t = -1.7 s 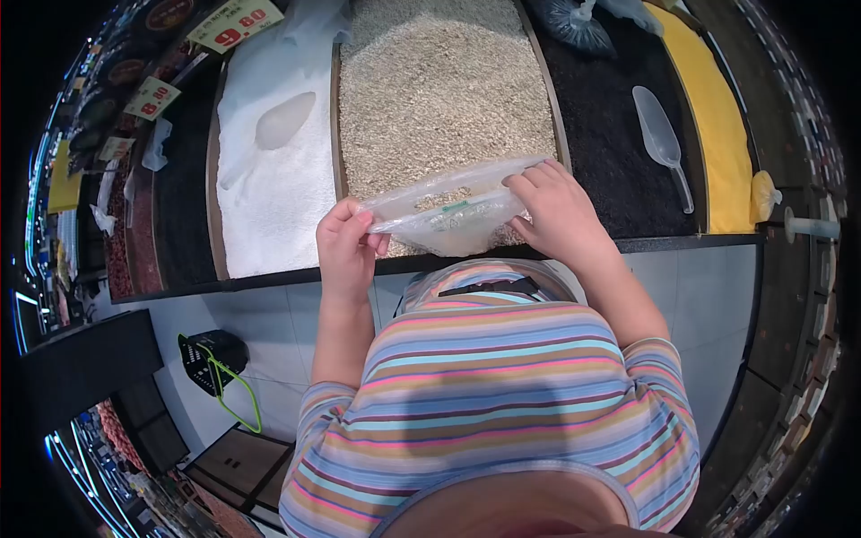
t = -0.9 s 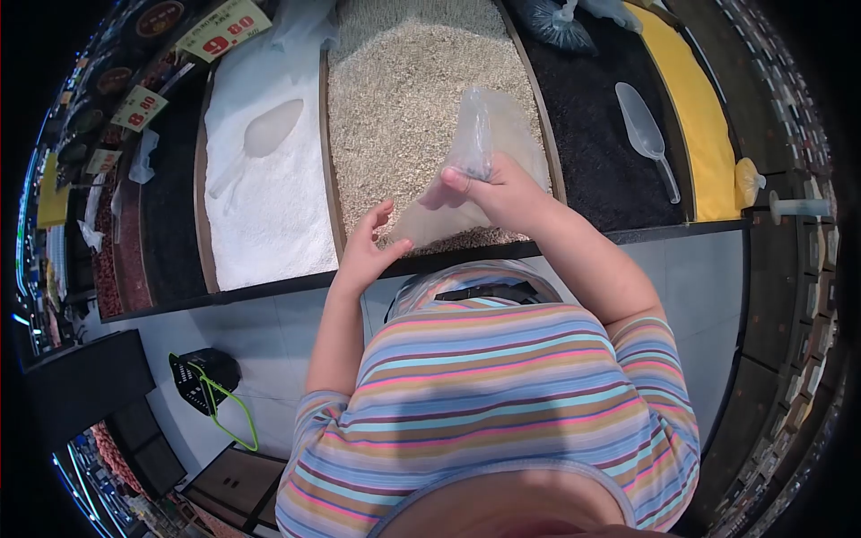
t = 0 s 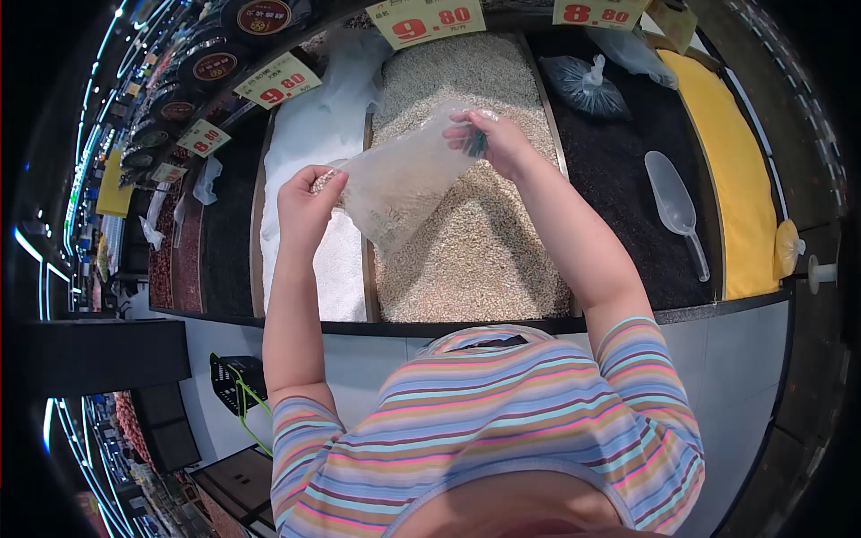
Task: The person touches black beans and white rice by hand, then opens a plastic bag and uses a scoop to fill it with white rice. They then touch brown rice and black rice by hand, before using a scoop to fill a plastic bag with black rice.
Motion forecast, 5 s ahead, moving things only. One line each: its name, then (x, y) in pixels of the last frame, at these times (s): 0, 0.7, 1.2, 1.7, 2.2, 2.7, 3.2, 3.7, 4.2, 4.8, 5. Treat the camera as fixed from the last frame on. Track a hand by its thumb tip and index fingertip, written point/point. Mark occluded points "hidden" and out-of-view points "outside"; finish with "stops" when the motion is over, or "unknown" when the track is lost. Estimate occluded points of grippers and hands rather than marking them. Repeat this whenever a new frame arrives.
clear empty plastic bag: (404, 178) (440, 135) (455, 144) (458, 145) (459, 146) (438, 142) (428, 156) (427, 149) (430, 121) (420, 112) (423, 97)
left hand: (344, 175)/(339, 178) (387, 97)/(377, 97) (405, 129)/(402, 117) (404, 131)/(395, 122) (419, 125)/(391, 126) (355, 103)/(350, 113) (361, 172)/(350, 167) (360, 191)/(362, 196) (343, 121)/(342, 132) (315, 92)/(311, 102) (305, 72)/(302, 83)
right hand: (472, 112)/(451, 119) (484, 139)/(472, 144) (492, 137)/(479, 142) (492, 136)/(480, 141) (493, 135)/(480, 139) (494, 135)/(482, 139) (501, 133)/(487, 135) (503, 132)/(488, 133) (500, 132)/(485, 134) (491, 136)/(479, 142) (490, 136)/(478, 141)

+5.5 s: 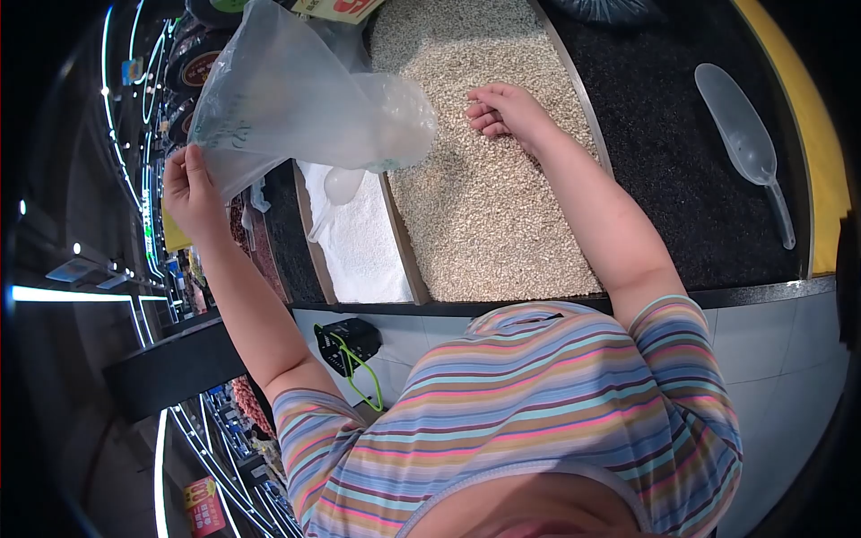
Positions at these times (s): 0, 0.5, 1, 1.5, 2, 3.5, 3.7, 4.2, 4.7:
clear empty plastic bag: (307, 105) (325, 75) (425, 48) (431, 44) (411, 53) stops
left hand: (190, 147)/(201, 151) (198, 99)/(208, 92) (326, 63)/(336, 58) (403, 43)/(381, 30) (384, 177)/(370, 161) (480, 214)/(468, 180) (484, 241)/(473, 207) (487, 250)/(478, 218) (487, 249)/(479, 218)
right hand: (479, 93)/(469, 99) (476, 95)/(469, 101) (483, 87)/(476, 84) (480, 92)/(474, 83) (486, 79)/(477, 74) (594, 295)/(592, 277) stops

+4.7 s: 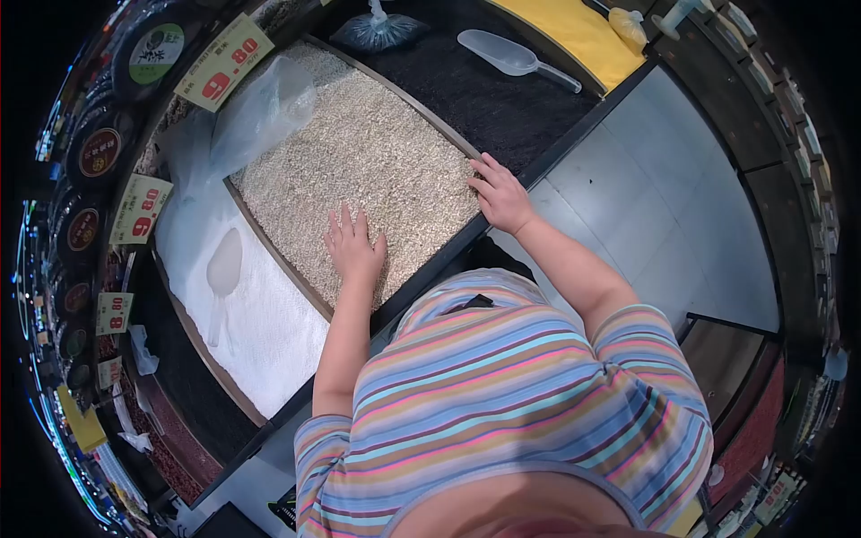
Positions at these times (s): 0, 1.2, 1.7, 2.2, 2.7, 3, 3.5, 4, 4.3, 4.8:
left hand: (380, 237)/(361, 212) (432, 178)/(411, 155) (452, 168)/(427, 156) (454, 166)/(425, 149) unknown
right hand: (482, 194)/(471, 182) (524, 160)/(513, 146) (518, 110)/(511, 109) (497, 114)/(493, 111) (495, 116)/(491, 111) (496, 115)/(493, 111) (495, 115)/(493, 112) (503, 107)/(501, 110) (514, 88)/(509, 94) (526, 75)/(519, 78)

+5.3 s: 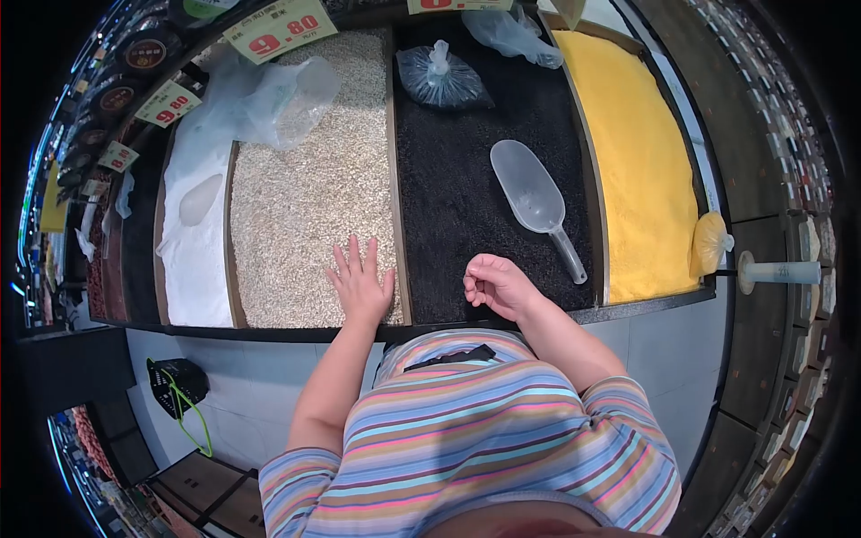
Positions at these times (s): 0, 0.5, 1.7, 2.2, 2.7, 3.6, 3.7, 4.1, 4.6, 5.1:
right hand: (473, 265)/(471, 273) (387, 63)/(381, 78) (453, 278)/(446, 248) (446, 215)/(453, 197) (456, 174)/(459, 172) (482, 269)/(476, 249) (487, 280)/(482, 259) (500, 241)/(506, 226) (513, 159)/(504, 169) (518, 123)/(503, 107)

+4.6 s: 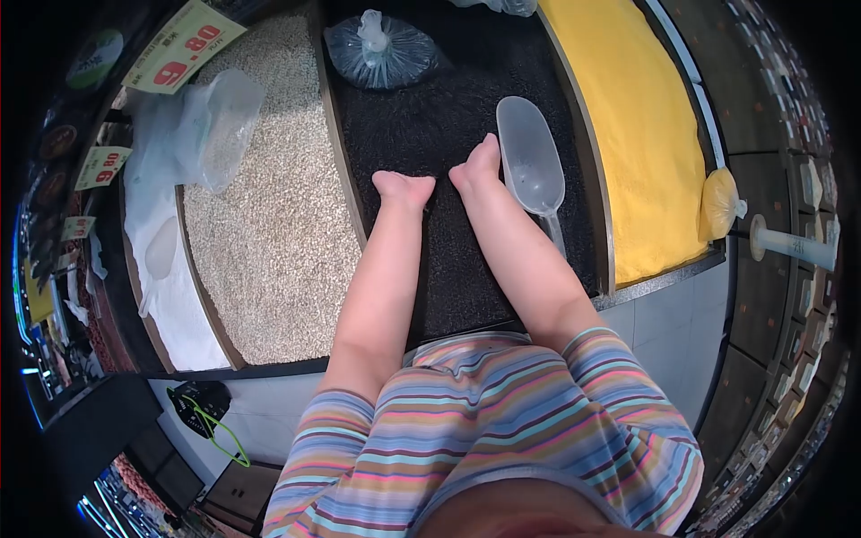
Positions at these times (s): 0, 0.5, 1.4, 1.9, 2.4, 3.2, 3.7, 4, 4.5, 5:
tied bag of black rice: (381, 52) (381, 52) (377, 55) (372, 67) (387, 82) stops
left hand: (382, 155)/(405, 131) (395, 102)/(415, 83) (402, 149)/(419, 135) (404, 141)/(419, 127) (425, 123)/(440, 110) (477, 221)/(467, 186) (486, 257)/(474, 214) (474, 221)/(465, 184) (463, 209)/(457, 177) (450, 209)/(459, 183)
right hand: (490, 134)/(480, 143) (490, 87)/(469, 70) (466, 119)/(451, 105) (469, 106)/(457, 91) (470, 124)/(459, 107) (489, 246)/(487, 210) (492, 241)/(489, 210) (466, 217)/(472, 176) (464, 196)/(469, 170) (481, 192)/(476, 173)

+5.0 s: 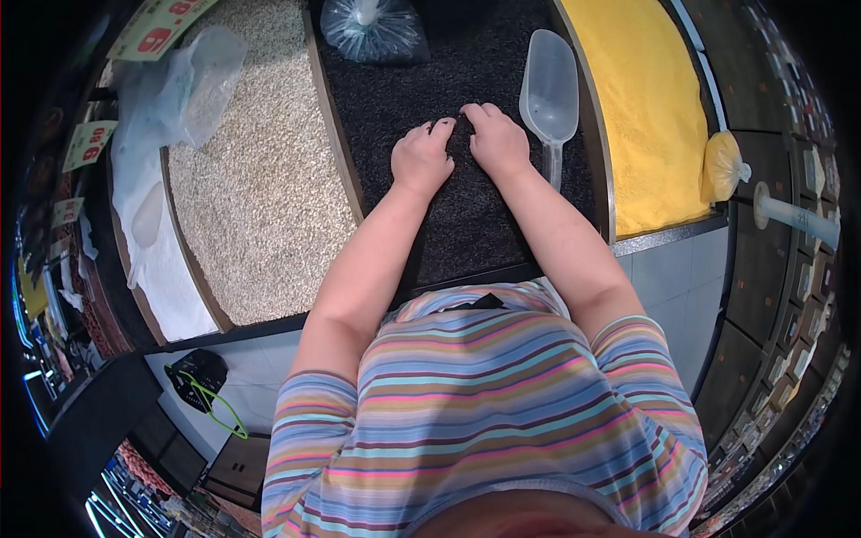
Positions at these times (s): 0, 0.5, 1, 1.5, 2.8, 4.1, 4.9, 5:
clear plastic scoop: (550, 98) (550, 98) (550, 98) (550, 98) (550, 98) (560, 87) outside (509, 5)
left hand: (439, 150)/(449, 122) (441, 147)/(443, 118) (465, 138)/(466, 103) (471, 98)/(472, 64) (444, 141)/(434, 106) stops
right hand: (472, 132)/(467, 113) (466, 144)/(475, 141) (480, 154)/(478, 135) (464, 167)/(462, 137) (467, 173)/(469, 132) (559, 164)/(583, 133) (525, 51)/(535, 25) (527, 58)/(532, 32)

